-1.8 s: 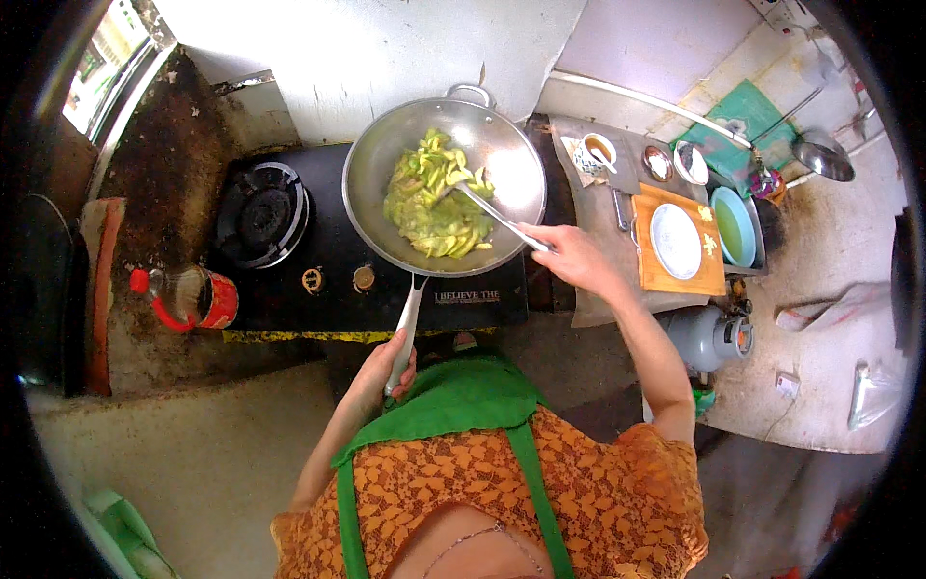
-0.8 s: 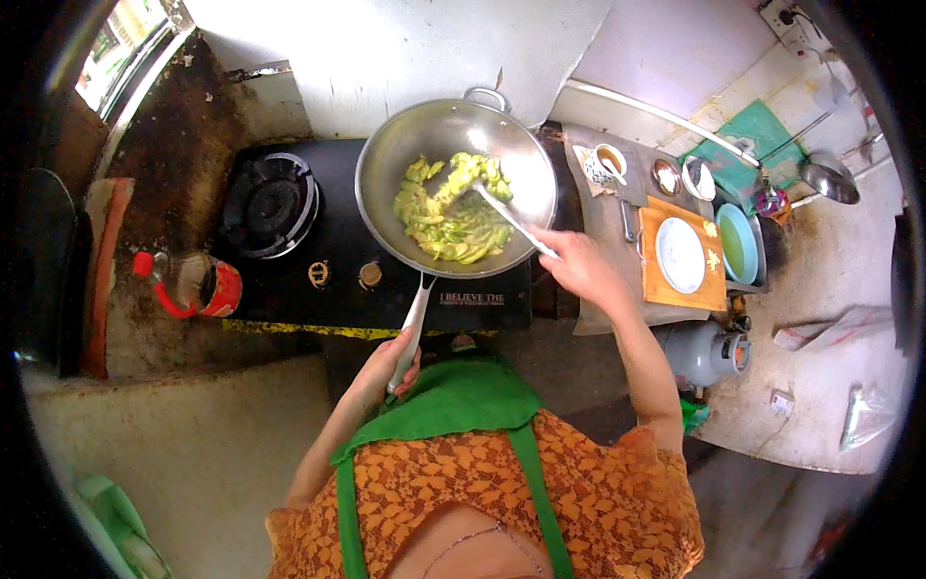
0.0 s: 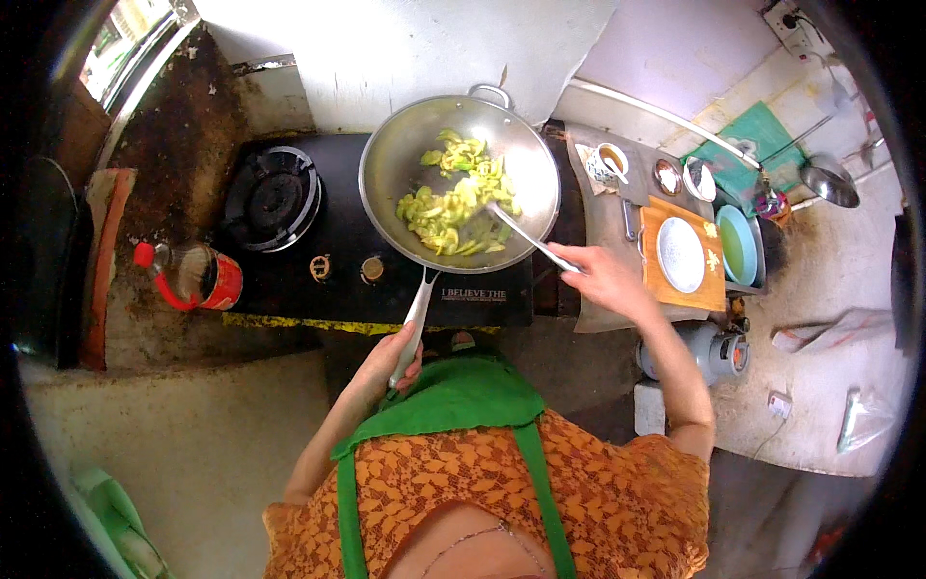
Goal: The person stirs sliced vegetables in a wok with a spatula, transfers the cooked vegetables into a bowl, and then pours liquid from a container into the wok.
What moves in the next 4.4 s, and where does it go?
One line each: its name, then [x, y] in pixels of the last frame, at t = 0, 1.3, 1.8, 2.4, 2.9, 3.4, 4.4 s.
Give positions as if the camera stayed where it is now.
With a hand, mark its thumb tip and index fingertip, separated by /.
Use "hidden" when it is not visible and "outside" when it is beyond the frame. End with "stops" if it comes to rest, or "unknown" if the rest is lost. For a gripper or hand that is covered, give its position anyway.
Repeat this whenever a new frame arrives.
metal spatula: [521, 232] [447, 173] [545, 238] [525, 217] [536, 220] [496, 175] [462, 207]
right hand: [572, 273]/[555, 243] [482, 224]/[470, 196] [601, 277]/[581, 246] [573, 255]/[555, 224] [591, 266]/[570, 233] [529, 225]/[519, 196] [514, 239]/[492, 211]

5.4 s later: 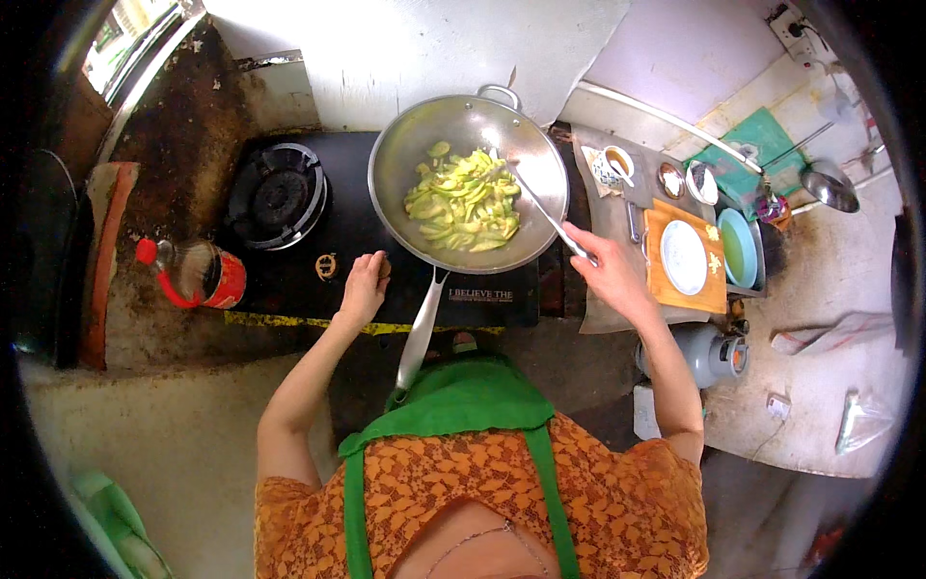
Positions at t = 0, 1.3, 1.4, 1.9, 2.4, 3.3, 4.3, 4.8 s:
metal spatula: [538, 204] [516, 208] [517, 187] [547, 207] [530, 209] [485, 183] [543, 207] [557, 228]
left hand: [382, 280]/[384, 252] [429, 336]/[422, 356] stops
right hand: [574, 259]/[566, 228] [554, 258]/[546, 229] [552, 244]/[544, 214] [582, 255]/[574, 225] [564, 261]/[554, 230] [524, 232]/[510, 203] [582, 261]/[570, 229] [596, 278]/[587, 244]

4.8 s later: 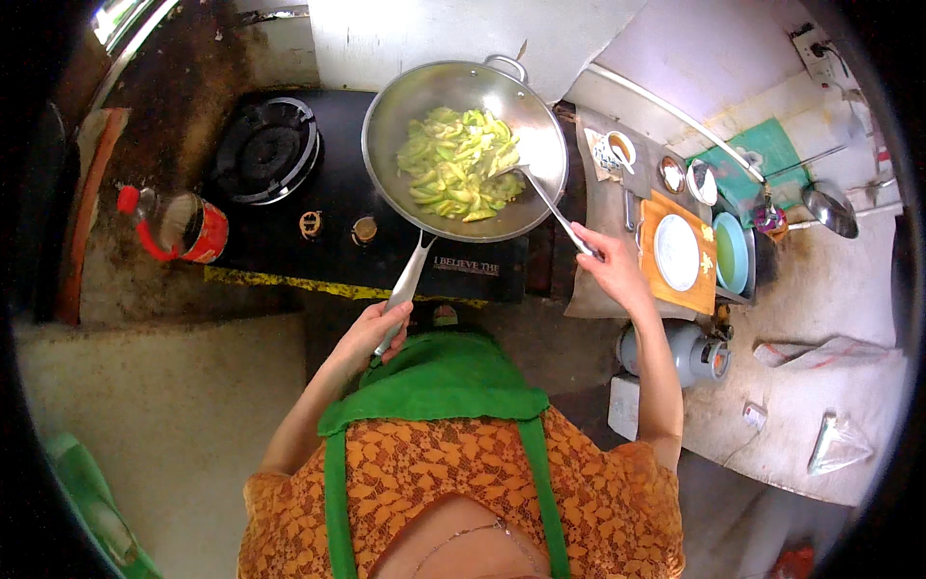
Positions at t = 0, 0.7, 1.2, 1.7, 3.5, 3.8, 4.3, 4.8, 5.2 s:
metal spatula: [550, 204] [520, 195] [525, 192] [505, 206] [546, 230] [542, 229] [526, 216] [508, 227] [503, 186]
left hand: [409, 302]/[400, 326] [410, 302]/[400, 325] [409, 303]/[400, 324] [411, 303]/[401, 324] [410, 304]/[401, 326] [410, 303]/[401, 325] [409, 303]/[404, 325] [374, 298]/[390, 316] [387, 359]/[386, 364]
right hand: [586, 259]/[579, 224] [554, 251]/[549, 221] [557, 247]/[552, 213] [546, 265]/[537, 229] [594, 288]/[580, 249] [585, 286]/[574, 250] [567, 273]/[559, 238] [549, 283]/[541, 244] [522, 249]/[524, 219]

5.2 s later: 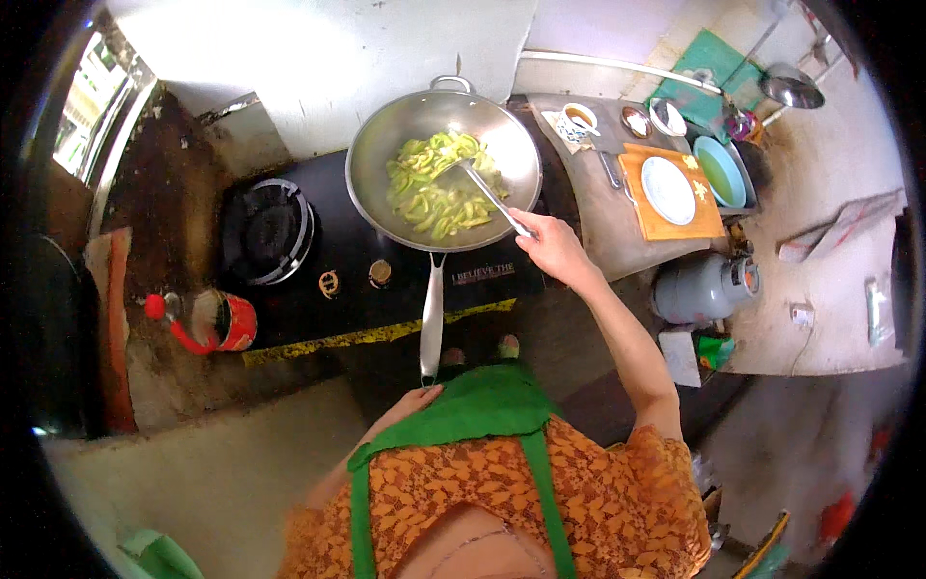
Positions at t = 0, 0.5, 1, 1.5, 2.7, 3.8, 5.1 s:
metal spatula: [486, 190] [494, 213] [507, 230] stops
left hand: [438, 386]/[440, 392] [481, 386]/[476, 391] [514, 398]/[501, 393] [590, 376]/[577, 370] [705, 377]/[693, 372] [715, 382]/[707, 378] [704, 394]/[690, 391]
right hand: [524, 240]/[516, 213] [519, 262]/[518, 229] [598, 435]/[596, 424] [623, 455]/[617, 448] [713, 428]/[707, 425] [722, 426]/[717, 422] [691, 428]/[688, 430]

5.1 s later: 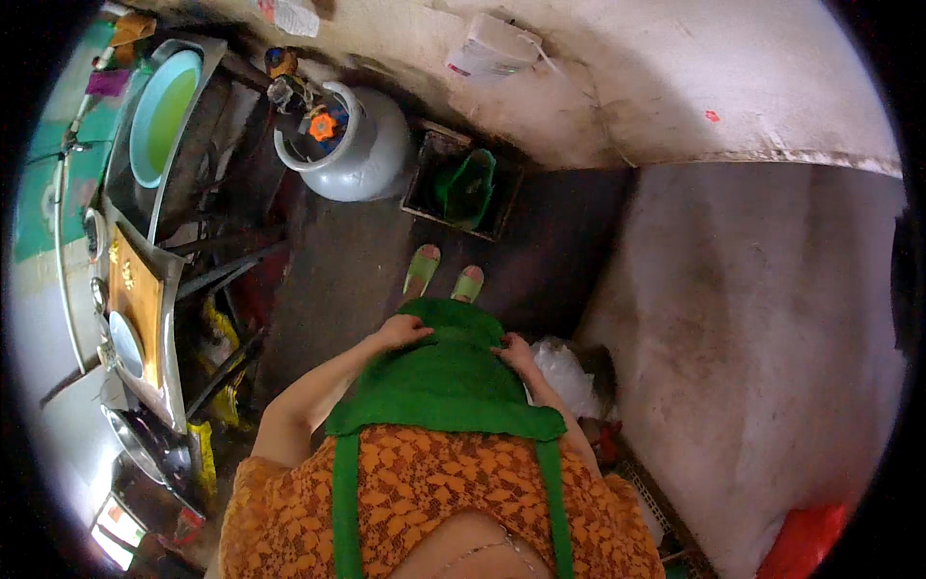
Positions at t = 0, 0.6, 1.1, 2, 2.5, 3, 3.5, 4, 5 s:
left hand: [433, 333]/[419, 332] [417, 356]/[406, 351] [413, 366]/[404, 361] [417, 366]/[407, 365] [411, 356]/[402, 357] [389, 358]/[387, 354] [374, 394]/[377, 391] [321, 428]/[325, 423] [239, 479]/[243, 472]
right hand: [490, 347]/[502, 339] [470, 363]/[483, 352] [467, 370]/[479, 361] [473, 368]/[483, 359] [470, 358]/[481, 348] [465, 303]/[469, 300] [442, 282]/[444, 270] [285, 368]/[287, 365] [172, 450]/[169, 452]

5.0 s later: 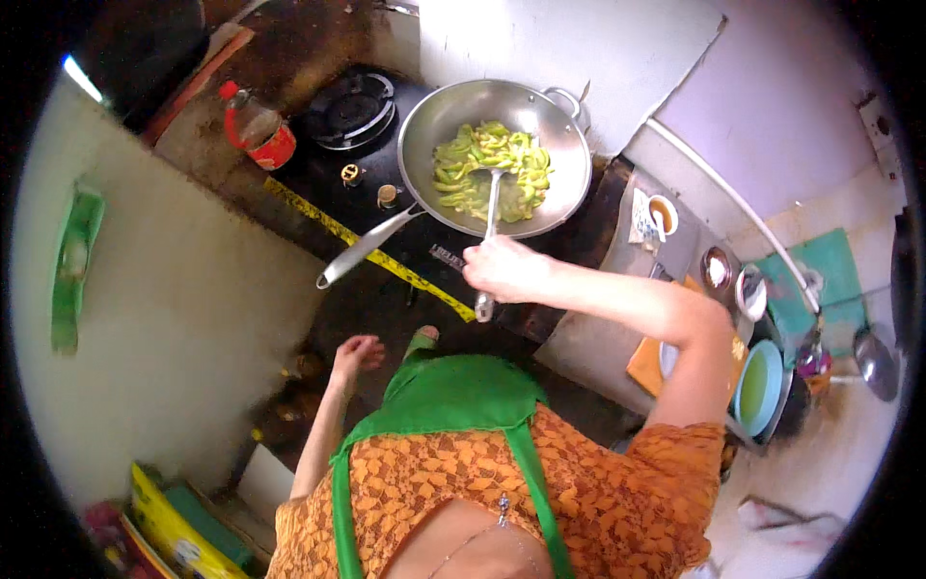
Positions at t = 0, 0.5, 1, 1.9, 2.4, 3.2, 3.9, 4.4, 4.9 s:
metal spatula: [492, 220] [558, 158] [493, 132] [506, 153] [459, 182] [557, 155] [499, 171] [535, 173] [546, 119]
left hand: [369, 335]/[376, 337] [372, 232]/[393, 262] [394, 252]/[391, 277] stops
right hand: [493, 280]/[491, 271] [553, 98]/[568, 125] [529, 102]/[519, 116] [505, 158]/[509, 163] [478, 256]/[481, 248] [602, 147]/[592, 150] [510, 229]/[513, 227] [534, 195]/[536, 193] [575, 102]/[571, 114]

